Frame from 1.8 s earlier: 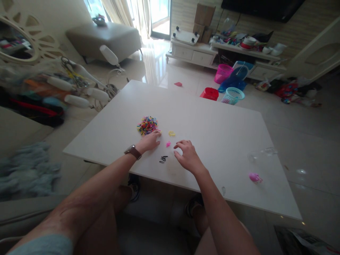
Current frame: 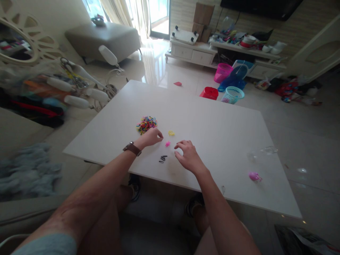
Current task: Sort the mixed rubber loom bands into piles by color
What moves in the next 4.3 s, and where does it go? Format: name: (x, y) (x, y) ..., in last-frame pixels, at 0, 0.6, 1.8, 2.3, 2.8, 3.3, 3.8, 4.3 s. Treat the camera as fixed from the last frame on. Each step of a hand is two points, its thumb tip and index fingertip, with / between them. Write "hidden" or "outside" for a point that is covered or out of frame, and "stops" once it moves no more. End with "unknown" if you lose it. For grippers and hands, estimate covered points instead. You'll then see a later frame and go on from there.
red loom band: hidden hidden hidden hidden hidden (161, 136) (176, 142) (179, 141)
blue loom band: hidden hidden hidden hidden hidden (162, 136) (177, 141) (178, 142)
left hand: (161, 138)/(163, 139) (139, 140)/(140, 137) (143, 137)/(144, 135) (145, 137)/(146, 135) (144, 135)/(145, 134) (162, 140)/(161, 138) (176, 144)/(177, 144) (179, 145)/(180, 145)
right hand: (176, 151)/(173, 150) (174, 151)/(172, 151) (173, 151)/(171, 151) (173, 152)/(171, 152) (173, 152)/(171, 152) (174, 151)/(172, 150) (180, 144)/(178, 141) (180, 143)/(178, 141)

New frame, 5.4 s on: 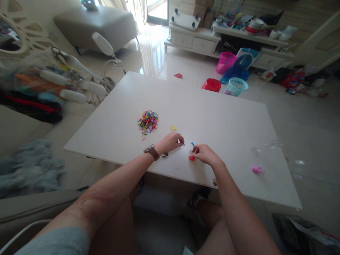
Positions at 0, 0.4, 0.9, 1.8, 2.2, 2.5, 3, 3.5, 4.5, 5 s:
blue loom band: (184, 145) (189, 145) (194, 143) hidden hidden hidden hidden hidden hidden hidden
yellow loom band: hidden hidden hidden hidden (146, 136) (163, 134) (172, 128) hidden hidden hidden
left hand: (181, 144)/(183, 146) (187, 145)/(187, 146) (161, 132)/(163, 132) (143, 138)/(143, 136) (146, 139)/(146, 139) (164, 135)/(162, 135) (170, 129)/(172, 126) (169, 135)/(170, 132) (146, 135)/(147, 134) (155, 129)/(153, 129)
right hand: (194, 155)/(193, 155) (190, 146)/(188, 147) (195, 143)/(194, 144) (193, 142)/(192, 143) (192, 141)/(191, 144) (185, 144)/(184, 146) (185, 144)/(184, 147) (186, 143)/(184, 146) (183, 143)/(181, 146) (196, 135)/(194, 138)

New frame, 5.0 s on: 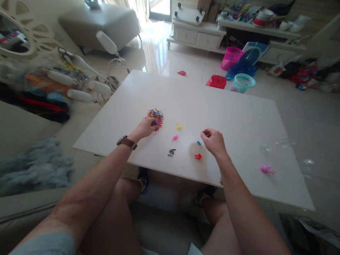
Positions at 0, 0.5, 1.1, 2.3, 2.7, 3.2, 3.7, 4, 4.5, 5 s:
light blue loom band: hidden (188, 137) (200, 134) hidden hidden (197, 139) stops
black loom band: hidden hidden (192, 140) (194, 139) (194, 138) (181, 147) (171, 151) (174, 149) hidden hidden
yellow loom band: hidden hidden hidden (192, 139) (193, 138) (181, 128) (177, 126) hidden hidden hidden
left hand: (160, 127)/(158, 128) (192, 138)/(188, 139) (191, 142)/(191, 137) (191, 141)/(192, 136) (192, 139)/(191, 136) (181, 131)/(182, 131) (176, 126)/(176, 126) (173, 121)/(173, 122) (152, 119)/(153, 119) (152, 132)/(153, 129)
right hand: (202, 134)/(200, 136) (187, 138)/(187, 137) (200, 134)/(200, 135) (195, 139)/(194, 140) (194, 139)/(194, 138) (183, 148)/(182, 149) (172, 152)/(172, 152) (176, 149)/(176, 150) (178, 144)/(179, 150) (177, 144)/(178, 148)

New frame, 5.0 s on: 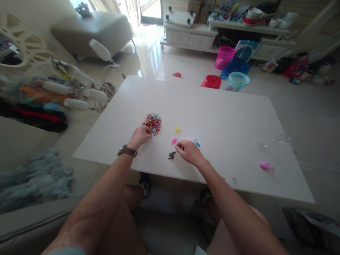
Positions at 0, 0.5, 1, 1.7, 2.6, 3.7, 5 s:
pink loom band: hidden hidden hidden (158, 136) (179, 144) (184, 143) hidden
black loom band: hidden hidden hidden (159, 136) (180, 144) (185, 143) hidden
left hand: (151, 136)/(152, 134) (151, 135)/(153, 132) (154, 132)/(154, 133) (157, 136)/(158, 137) (176, 145)/(178, 148) (182, 145)/(184, 147) (163, 141)/(163, 141)
right hand: (176, 147)/(178, 151) (178, 147)/(178, 151) (178, 147)/(178, 151) (178, 148)/(178, 151) (181, 145)/(179, 145) (187, 145)/(183, 145) (187, 144)/(185, 145)

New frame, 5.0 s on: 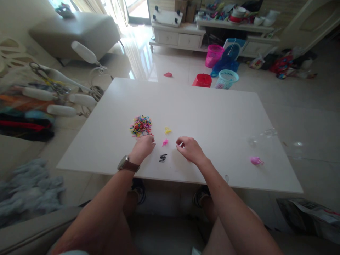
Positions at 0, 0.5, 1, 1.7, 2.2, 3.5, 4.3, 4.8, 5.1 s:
pink loom band: hidden hidden hidden hidden hidden (171, 145) (164, 141) (161, 139) (160, 139)
black loom band: hidden hidden hidden hidden hidden (171, 145) (173, 146) (173, 149) (166, 155)
left hand: (154, 144)/(154, 143) (150, 148)/(146, 140) (150, 143)/(147, 141) (153, 144)/(149, 143) (154, 144)/(150, 143) (169, 146)/(170, 146) (162, 141)/(165, 141) (159, 140)/(161, 138) (157, 145)/(160, 140)
right hand: (178, 145)/(176, 146) (174, 146)/(173, 148) (175, 146)/(174, 148) (176, 147)/(175, 149) (176, 147)/(175, 150) (173, 146)/(170, 146) (176, 145)/(173, 145) (176, 149)/(172, 149) (171, 155)/(166, 156)

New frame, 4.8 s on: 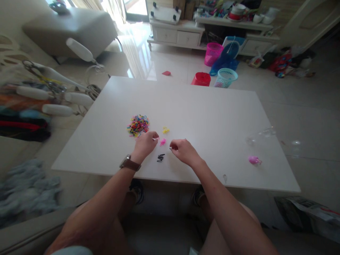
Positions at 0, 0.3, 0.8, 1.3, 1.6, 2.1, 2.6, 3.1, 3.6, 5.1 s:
black loom band: (171, 149) (163, 155) (161, 158) (162, 157) hidden hidden hidden hidden hidden hidden
red loom band: (149, 134) (149, 134) (149, 134) (149, 134) (149, 134) (150, 134) (150, 135) (164, 142) (174, 144) (186, 155)
left hand: (156, 140)/(158, 138) (155, 145)/(157, 140) (157, 147)/(162, 141) (159, 147)/(163, 144) (157, 146)/(161, 142) (155, 144)/(158, 139) (150, 143)/(154, 139) (162, 144)/(164, 144) (166, 145)/(167, 143) (156, 144)/(151, 140)
right hand: (173, 149)/(169, 149) (169, 155)/(164, 156) (166, 158)/(162, 160) (168, 157)/(164, 160) (168, 157)/(165, 160) (167, 159)/(164, 160) (167, 158)/(165, 159) (171, 147)/(169, 147) (177, 144)/(175, 146) (187, 154)/(184, 151)

